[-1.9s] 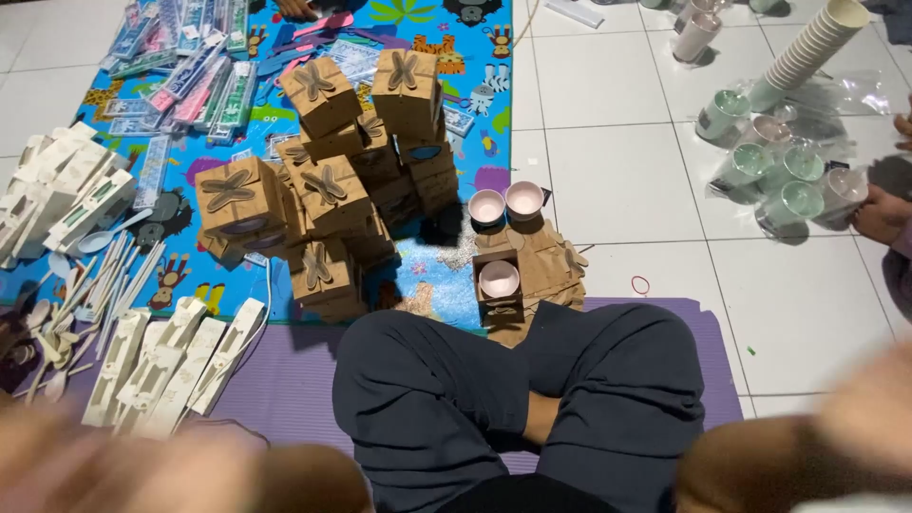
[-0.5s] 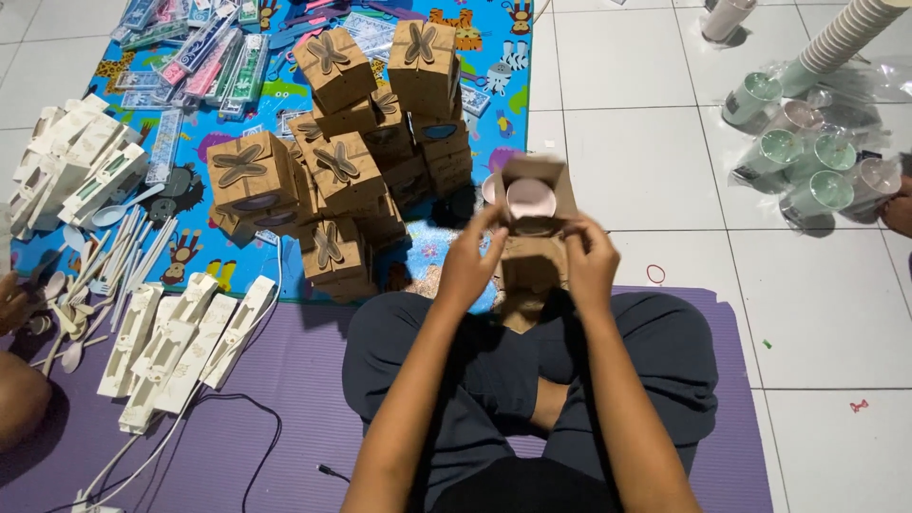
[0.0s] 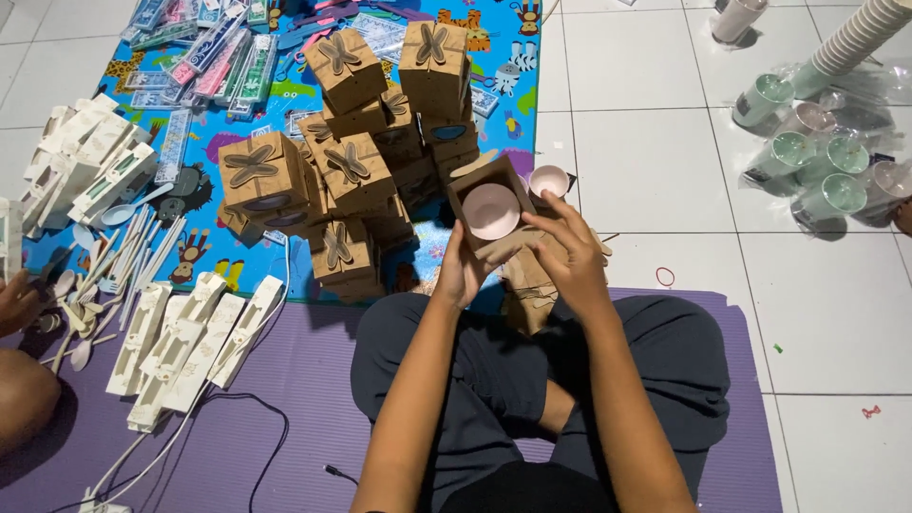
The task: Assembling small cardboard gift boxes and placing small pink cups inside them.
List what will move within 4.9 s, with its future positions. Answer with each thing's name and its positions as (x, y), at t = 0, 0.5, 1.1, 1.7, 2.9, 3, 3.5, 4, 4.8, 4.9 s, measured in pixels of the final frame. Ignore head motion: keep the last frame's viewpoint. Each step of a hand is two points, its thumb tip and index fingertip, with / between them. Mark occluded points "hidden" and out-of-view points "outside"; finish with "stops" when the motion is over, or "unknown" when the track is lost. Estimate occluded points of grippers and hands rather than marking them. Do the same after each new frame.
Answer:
brown cardboard gift box with pink cup inside: (492, 211) (482, 212) (493, 214) (483, 213) (462, 199) (461, 199) (459, 199) (466, 201) (467, 205) (469, 208)
left hand: (459, 217)/(483, 205) (442, 220)/(480, 206) (455, 218)/(484, 205) (445, 217)/(490, 206) (442, 214)/(437, 202) (443, 214)/(435, 201) (445, 215)/(433, 203) (460, 214)/(441, 200) (458, 218)/(445, 203) (457, 217)/(448, 204)
right hand: (534, 242)/(526, 214) (554, 223)/(535, 192) (520, 189)/(504, 171) (512, 208)/(498, 191) (483, 241)/(479, 221) (480, 241)/(476, 220) (481, 241)/(475, 210) (486, 227)/(478, 209) (489, 223)/(486, 209) (507, 211)/(505, 197)

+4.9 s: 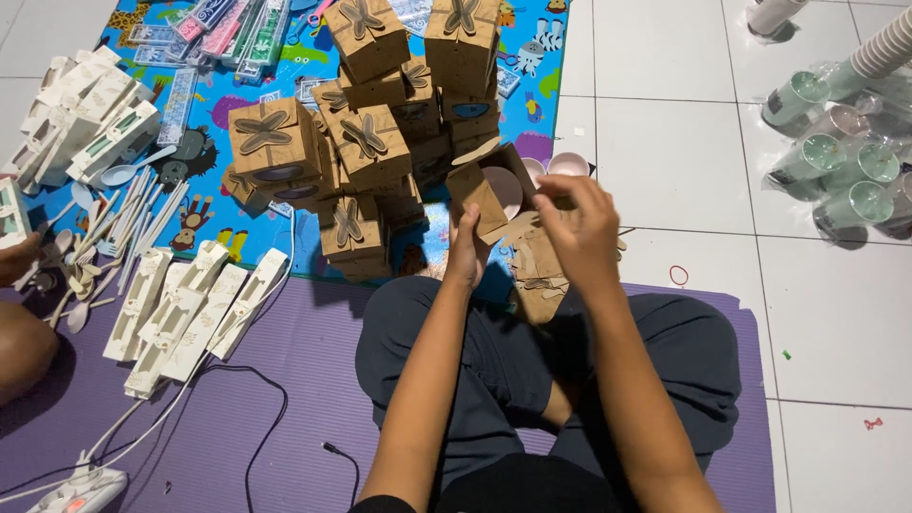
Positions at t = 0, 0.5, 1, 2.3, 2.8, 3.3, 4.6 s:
brown cardboard gift box with pink cup inside: (490, 192) (503, 199) (495, 197) (501, 203) (532, 173) (558, 149) (560, 178)
left hand: (476, 202)/(466, 187) (489, 204)/(477, 185) (474, 202)/(488, 187) (480, 207)/(482, 190) (494, 200)/(497, 166) (588, 203)/(502, 99) (564, 193)/(543, 139)
right hand: (535, 199)/(535, 184) (533, 210)/(526, 190) (551, 211)/(534, 194) (538, 247)/(514, 214) (557, 214)/(556, 193) (592, 188)/(602, 159) (576, 210)/(589, 173)

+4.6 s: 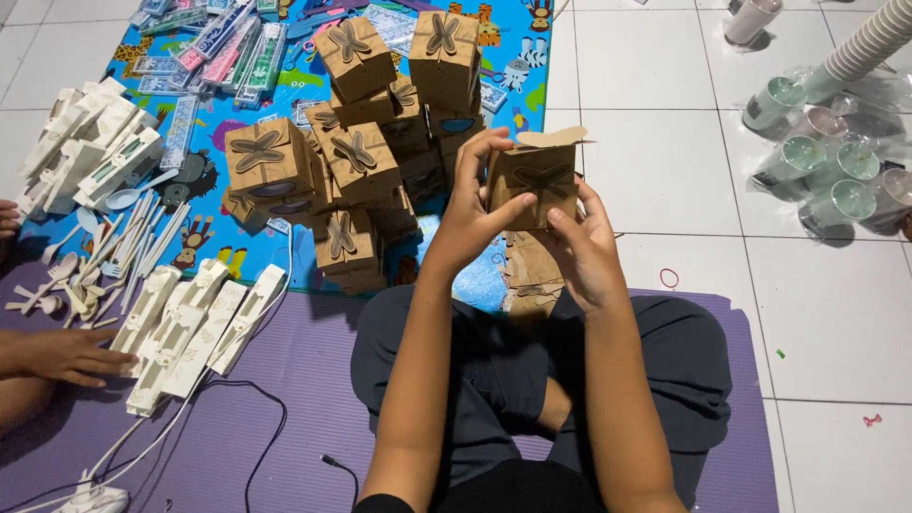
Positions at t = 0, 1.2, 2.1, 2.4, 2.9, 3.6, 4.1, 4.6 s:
brown cardboard gift box with pink cup inside: (534, 182) (524, 160) (501, 197) (496, 189) (492, 187) stops
left hand: (537, 196)/(515, 146) (510, 195)/(439, 130) (473, 204)/(463, 180) (476, 202)/(457, 172) (489, 209)/(456, 172) (489, 212)/(454, 173) (488, 214)/(471, 176) (491, 206)/(476, 172)
right hand: (551, 212)/(565, 177) (618, 178)/(618, 140) (528, 198)/(537, 184) (521, 190)/(516, 181) (510, 190)/(507, 177) (503, 194)/(496, 182) (508, 194)/(501, 186) (510, 197)/(505, 189)

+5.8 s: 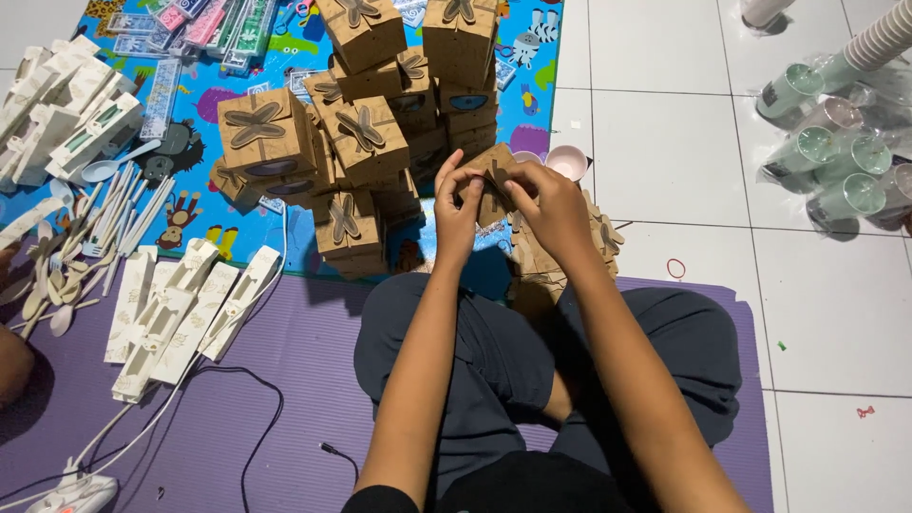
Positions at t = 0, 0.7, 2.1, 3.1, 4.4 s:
right hand: (507, 185)/(504, 175) (509, 192)/(504, 183) (500, 201)/(493, 196) (494, 204)/(500, 196) (511, 185)/(509, 186)

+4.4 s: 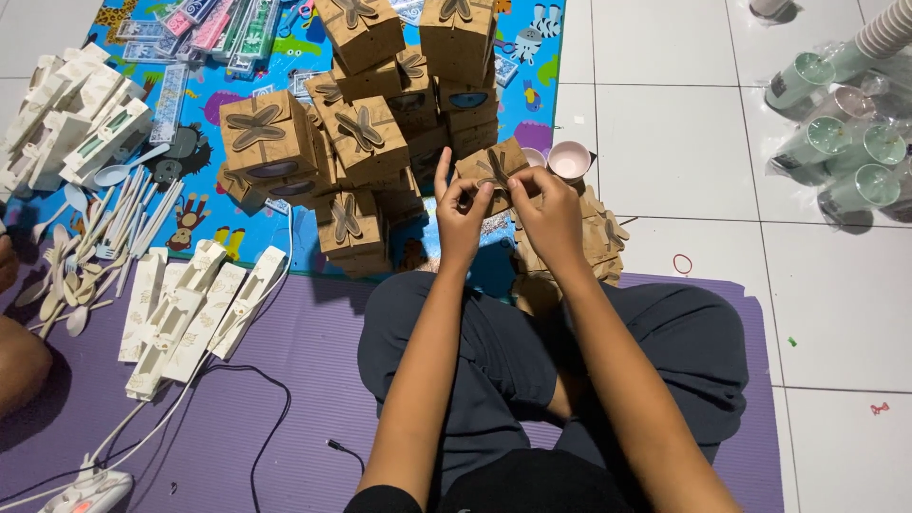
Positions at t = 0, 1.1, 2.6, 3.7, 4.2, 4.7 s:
brown cardboard gift box with pink cup inside: (493, 177) (496, 181) (498, 183) (515, 194) (572, 239) (569, 245)
left hand: (490, 183)/(485, 188) (493, 185)/(487, 181) (492, 186)/(487, 190) (508, 193)/(493, 180) (555, 260)/(529, 216) (564, 264)/(532, 228)
right hand: (509, 182)/(508, 183) (519, 186)/(521, 187) (516, 197)/(522, 200) (538, 213)/(568, 196) (582, 255)/(604, 224) (585, 258)/(594, 238)

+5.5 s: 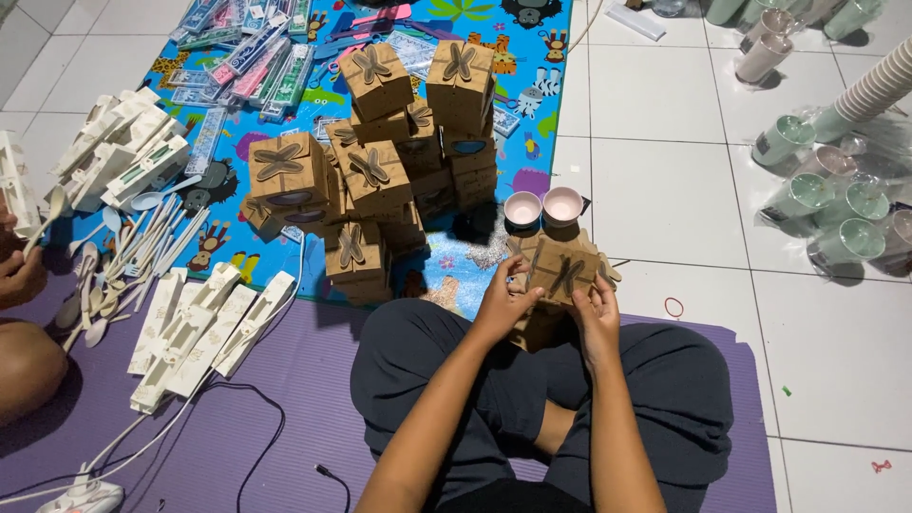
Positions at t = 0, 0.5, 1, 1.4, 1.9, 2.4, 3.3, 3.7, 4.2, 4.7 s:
brown cardboard gift box with pink cup inside: (561, 272) (566, 270) (559, 268) (549, 272) (546, 274) (513, 242) (319, 241) (334, 242) stops
left hand: (543, 291)/(519, 256) (542, 287)/(525, 264) (543, 283)/(529, 273) (543, 285)/(522, 276) (526, 276)/(505, 270) (506, 262)/(483, 255) (302, 270)/(304, 265) (317, 262)/(311, 269) stops
right hand: (579, 291)/(597, 274) (584, 291)/(597, 275) (577, 296)/(594, 273) (594, 288)/(591, 272) (609, 290)/(600, 276) (606, 290)/(597, 276) (593, 287)/(589, 273) (588, 288)/(587, 273) stops

